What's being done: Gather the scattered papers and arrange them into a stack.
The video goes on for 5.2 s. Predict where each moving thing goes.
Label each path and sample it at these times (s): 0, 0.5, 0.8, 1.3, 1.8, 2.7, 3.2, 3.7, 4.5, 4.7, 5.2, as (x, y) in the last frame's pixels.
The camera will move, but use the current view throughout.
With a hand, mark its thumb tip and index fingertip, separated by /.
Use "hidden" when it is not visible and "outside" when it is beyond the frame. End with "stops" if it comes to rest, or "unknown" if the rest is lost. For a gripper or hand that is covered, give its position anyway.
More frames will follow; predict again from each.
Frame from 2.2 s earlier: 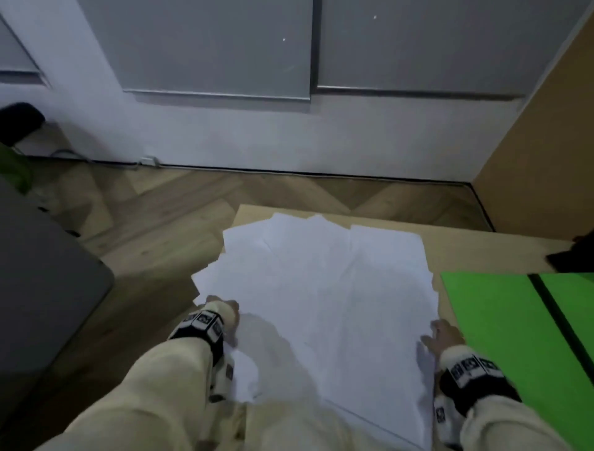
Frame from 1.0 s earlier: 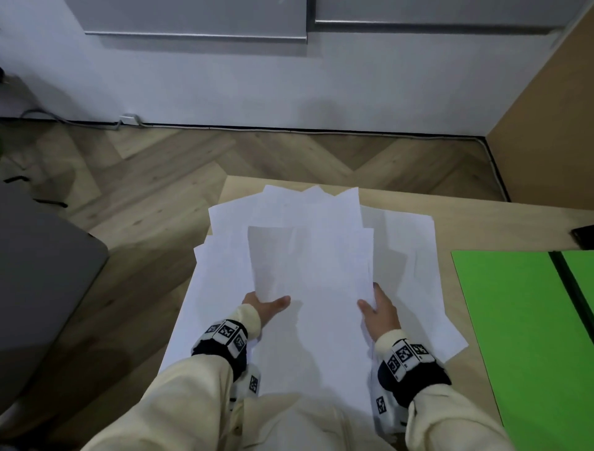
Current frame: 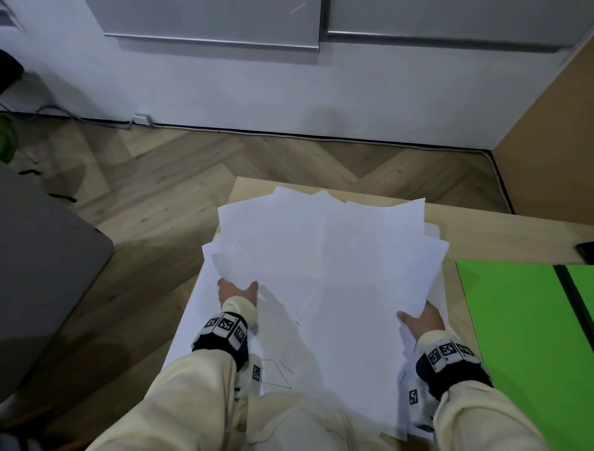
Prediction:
stack of white paper sheets: (329, 298) (321, 302) (320, 301) (334, 304) (332, 302) (335, 297) (318, 290) (316, 287) (339, 298) (327, 303) (324, 299)
left hand: (257, 282)/(229, 282) (266, 279)/(250, 289) (287, 289)/(262, 292) (293, 301)/(271, 296) (290, 300)/(281, 295) (261, 301)/(247, 303) (237, 287)/(226, 288) (255, 280)/(240, 277) (276, 269)/(275, 285) (294, 293)/(273, 293) (281, 300)/(264, 293)
right hand: (399, 312)/(421, 302) (374, 307)/(385, 298) (385, 296)/(404, 288) (401, 305)/(423, 307) (393, 309)/(403, 307) (427, 308)/(430, 305) (490, 271)/(505, 271) (511, 234)/(534, 233) (402, 305)/(406, 300) (376, 310)/(378, 303) (371, 294)/(377, 289)

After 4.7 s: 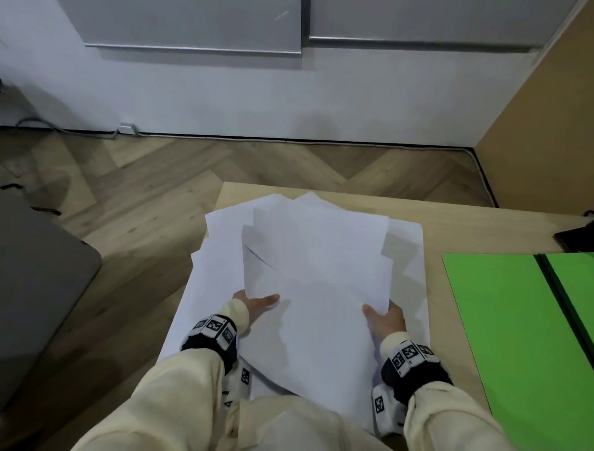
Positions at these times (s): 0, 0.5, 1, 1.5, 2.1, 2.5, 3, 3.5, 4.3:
stack of white paper sheets: (317, 302) (314, 299) (311, 298) (308, 298) (308, 301) (311, 299) (298, 305) (311, 303) (311, 302)
left hand: (284, 294)/(264, 295) (272, 302)/(255, 296) (271, 284)/(241, 290) (258, 290)/(251, 296) (259, 294)/(252, 300) (263, 300)/(259, 295) (257, 288)/(242, 298) (259, 302)/(239, 302) (257, 299)/(242, 300)
right hand: (367, 307)/(368, 300) (360, 292)/(366, 286) (384, 295)/(379, 302) (382, 288)/(380, 285) (395, 314)/(392, 310) (379, 269)/(390, 265) (371, 328)/(370, 326) (388, 292)/(408, 287) (373, 296)/(380, 295)

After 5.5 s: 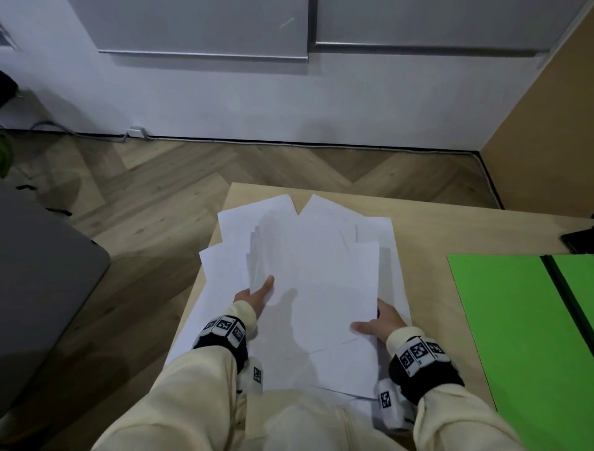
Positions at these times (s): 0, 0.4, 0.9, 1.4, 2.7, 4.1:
stack of white paper sheets: (316, 302) (320, 292) (333, 290) (329, 301) (334, 274) (373, 322)
left hand: (274, 279)/(257, 292) (280, 294)/(267, 285) (278, 277)/(270, 275) (257, 295)/(211, 297) (269, 212)/(263, 199) (284, 316)/(273, 307)
right hand: (352, 327)/(358, 308) (361, 294)/(377, 290) (377, 297)/(392, 295) (398, 317)/(419, 318) (396, 320)/(418, 326) (447, 335)/(470, 341)

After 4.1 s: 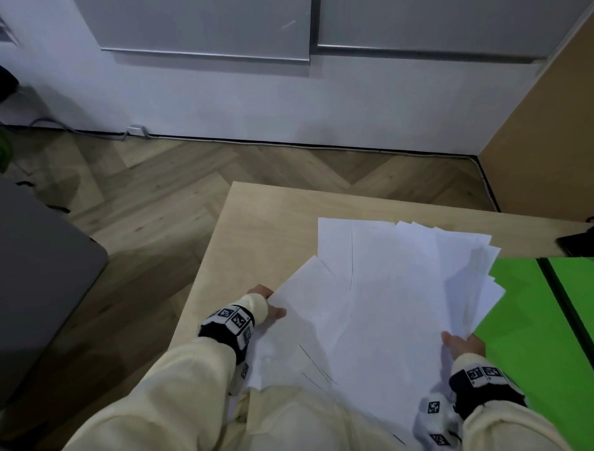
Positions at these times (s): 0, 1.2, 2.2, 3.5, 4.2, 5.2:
stack of white paper sheets: (371, 321) (369, 304) (359, 307) (339, 303) (330, 299) (331, 290)
left hand: (284, 314)/(273, 305) (252, 289)/(236, 280) (292, 269)/(278, 264) (277, 283)/(259, 274) (292, 285)/(268, 281) (304, 282)/(287, 278)
right hand: (445, 334)/(466, 341) (457, 319)/(458, 341) (414, 311)/(420, 313) (389, 299)/(398, 296) (360, 305)/(380, 298) (375, 291)/(385, 285)

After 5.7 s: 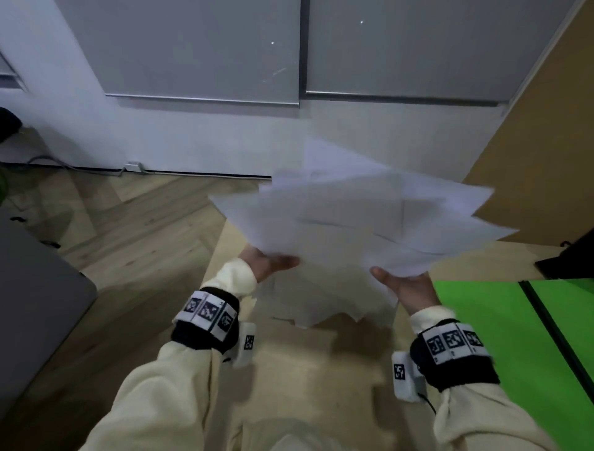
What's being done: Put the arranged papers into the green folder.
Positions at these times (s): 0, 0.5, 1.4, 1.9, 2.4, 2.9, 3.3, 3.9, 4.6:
stack of white paper sheets: (339, 242) (341, 259) (339, 242) (337, 254) (344, 262) (330, 262) (348, 284) (319, 254) (326, 265)
left hand: (302, 261)/(289, 236) (304, 271)/(301, 238) (294, 174)/(291, 194) (300, 190)/(285, 191) (306, 209)/(292, 236) (340, 226)/(322, 197) (334, 249)/(314, 249) (241, 226)/(237, 206) (260, 272)/(254, 263)
right hand: (370, 264)/(387, 261) (370, 278)/(378, 272) (361, 248)/(371, 240) (366, 265)/(375, 249) (370, 271)/(376, 257) (359, 240)/(364, 246) (371, 250)/(375, 249) (393, 278)/(391, 269) (388, 275)/(397, 267)

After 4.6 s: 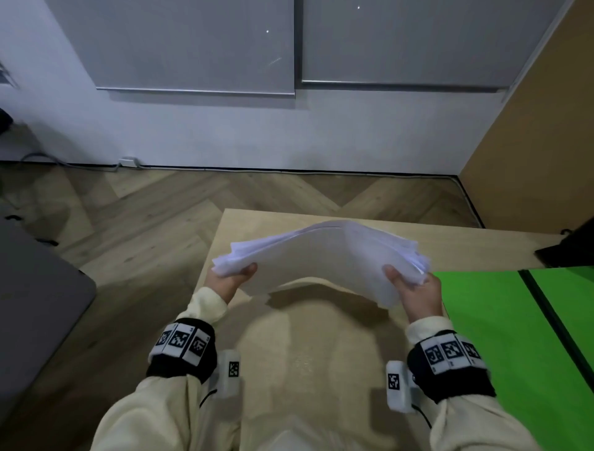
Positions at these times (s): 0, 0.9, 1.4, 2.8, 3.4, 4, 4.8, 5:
stack of white paper sheets: (323, 259) (330, 274) (328, 277) (335, 275) (328, 281) (332, 281) (329, 279) (328, 274)
left hand: (256, 267)/(250, 258) (260, 236)/(255, 253) (251, 234)/(249, 235) (279, 269)/(279, 261) (250, 266)/(258, 253) (265, 237)/(249, 235) (256, 228)/(244, 225) (269, 233)/(249, 226)
right hand: (386, 268)/(395, 259) (406, 240)/(409, 256) (417, 252)/(414, 254) (389, 269)/(404, 264) (383, 275)/(386, 266) (400, 271)/(408, 250) (376, 284)/(385, 264) (374, 283)/(387, 272)

